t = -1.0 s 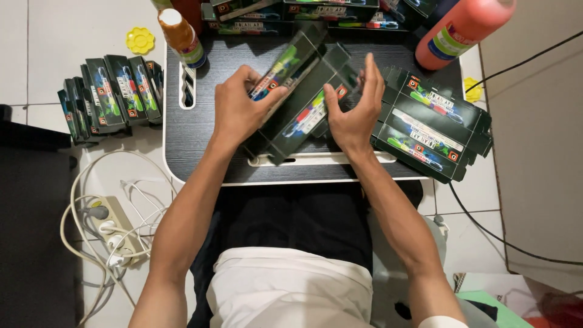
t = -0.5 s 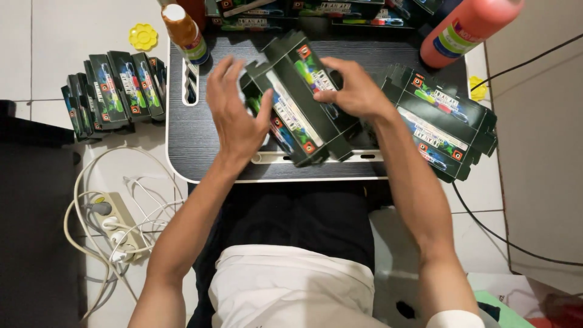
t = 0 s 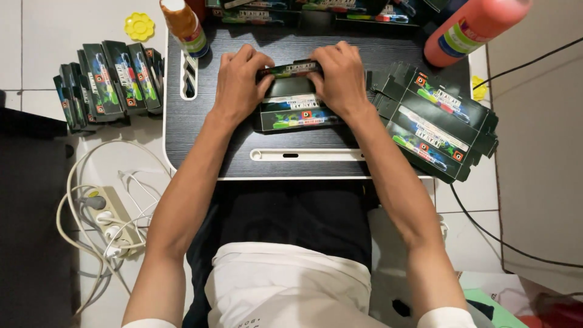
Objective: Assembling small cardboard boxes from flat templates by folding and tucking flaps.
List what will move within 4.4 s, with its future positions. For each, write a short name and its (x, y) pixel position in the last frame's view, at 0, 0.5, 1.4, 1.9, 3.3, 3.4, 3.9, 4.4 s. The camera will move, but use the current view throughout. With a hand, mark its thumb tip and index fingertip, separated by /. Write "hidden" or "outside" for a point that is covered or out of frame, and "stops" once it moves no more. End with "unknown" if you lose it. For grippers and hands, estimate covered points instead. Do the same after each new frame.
dark green printed cardboard box template with white inside: (293, 97) (296, 104) (300, 101) (301, 105) (317, 90) (313, 88) (305, 104) (302, 95)
left hand: (270, 76)/(271, 67) (291, 103)/(276, 90) (298, 99)/(271, 85) (299, 103)/(291, 87) (288, 42)/(257, 2) (285, 53)/(271, 22) (281, 72)/(279, 49) (285, 83)/(288, 52)
right hand: (312, 73)/(313, 60) (310, 98)/(314, 92) (305, 92)/(323, 81) (309, 92)/(323, 80) (355, 62)/(344, 42) (346, 63)/(338, 41) (327, 82)/(332, 67) (320, 75)/(330, 46)

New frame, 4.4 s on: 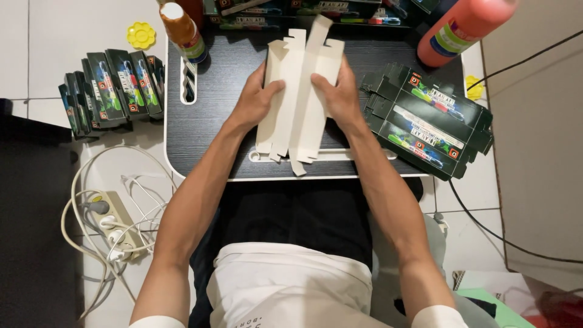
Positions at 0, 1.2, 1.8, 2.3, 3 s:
dark green printed cardboard box template with white inside: (297, 98) (341, 91) (300, 93) (295, 113) (300, 121)
left hand: (280, 87)/(282, 57) (349, 96)/(329, 80) (291, 67)/(281, 57) (274, 83)/(272, 59) (275, 88)/(278, 60)
right hand: (314, 78)/(322, 50) (381, 44)/(339, 70) (328, 70)/(325, 54) (315, 80)/(319, 58) (316, 73)/(318, 62)

